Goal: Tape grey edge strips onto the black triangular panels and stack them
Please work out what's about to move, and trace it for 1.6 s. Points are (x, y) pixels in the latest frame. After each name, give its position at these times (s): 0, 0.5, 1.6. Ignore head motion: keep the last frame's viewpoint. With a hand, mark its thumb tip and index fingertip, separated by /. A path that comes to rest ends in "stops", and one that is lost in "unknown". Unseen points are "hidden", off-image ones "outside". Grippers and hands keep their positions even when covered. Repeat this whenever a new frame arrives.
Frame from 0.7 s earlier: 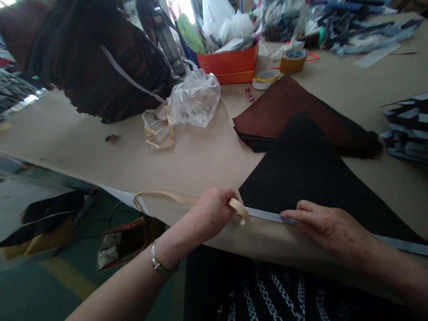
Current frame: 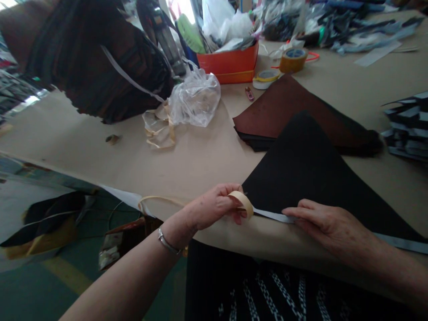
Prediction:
long tan backing strip: (187, 204) (197, 183) (192, 200)
left hand: (249, 205)/(245, 207) (236, 205)/(229, 209) (235, 205)/(232, 207)
right hand: (300, 218)/(282, 215) (300, 218)/(282, 210) (261, 196)/(261, 200)

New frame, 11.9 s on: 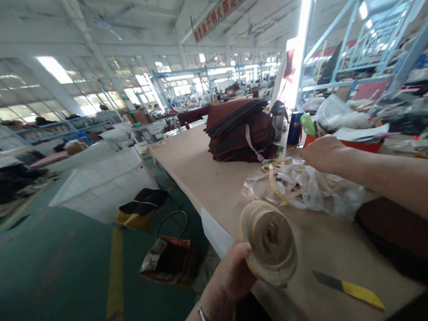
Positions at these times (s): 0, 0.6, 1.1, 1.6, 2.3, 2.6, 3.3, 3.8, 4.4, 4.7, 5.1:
large tan tape roll: (268, 242) outside outside outside outside outside outside outside outside outside outside
left hand: (248, 244)/(273, 238) outside unknown

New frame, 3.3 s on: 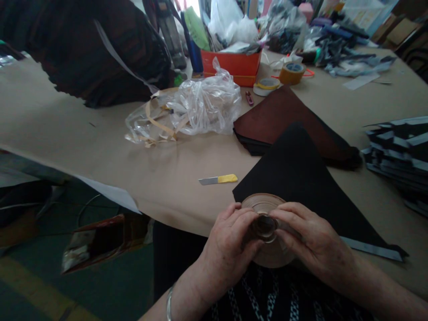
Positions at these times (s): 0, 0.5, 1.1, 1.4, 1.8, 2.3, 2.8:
short curl of tan tape: (265, 226) (268, 225) (316, 211) hidden hidden hidden hidden
left hand: (259, 241)/(264, 221) (258, 239)/(264, 219) (263, 237)/(264, 224) (258, 241)/(263, 234) (258, 237)/(263, 233) (264, 235)/(266, 234) (265, 236)/(266, 231)
right hand: (281, 229)/(267, 219) (274, 217)/(273, 221) (307, 203)/(306, 201) unknown

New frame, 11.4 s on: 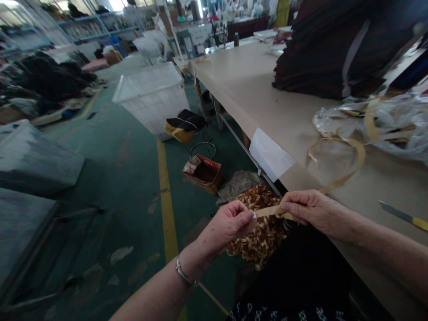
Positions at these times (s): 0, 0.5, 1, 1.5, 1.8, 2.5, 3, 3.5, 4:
looped tan backing strip: (321, 191) (271, 177) (219, 181) (339, 164) (339, 164) hidden hidden hidden hidden
pale grey edge strip: (255, 215) (184, 207) (197, 206) (213, 204) (278, 205) outside outside outside outside
left hand: (258, 214)/(248, 220) (183, 221)/(182, 224) unknown
right hand: (278, 206)/(286, 218) (252, 159)/(260, 172) (216, 96)/(210, 118) (275, 174)/(266, 169) (420, 187)/(401, 187) outside outside outside outside

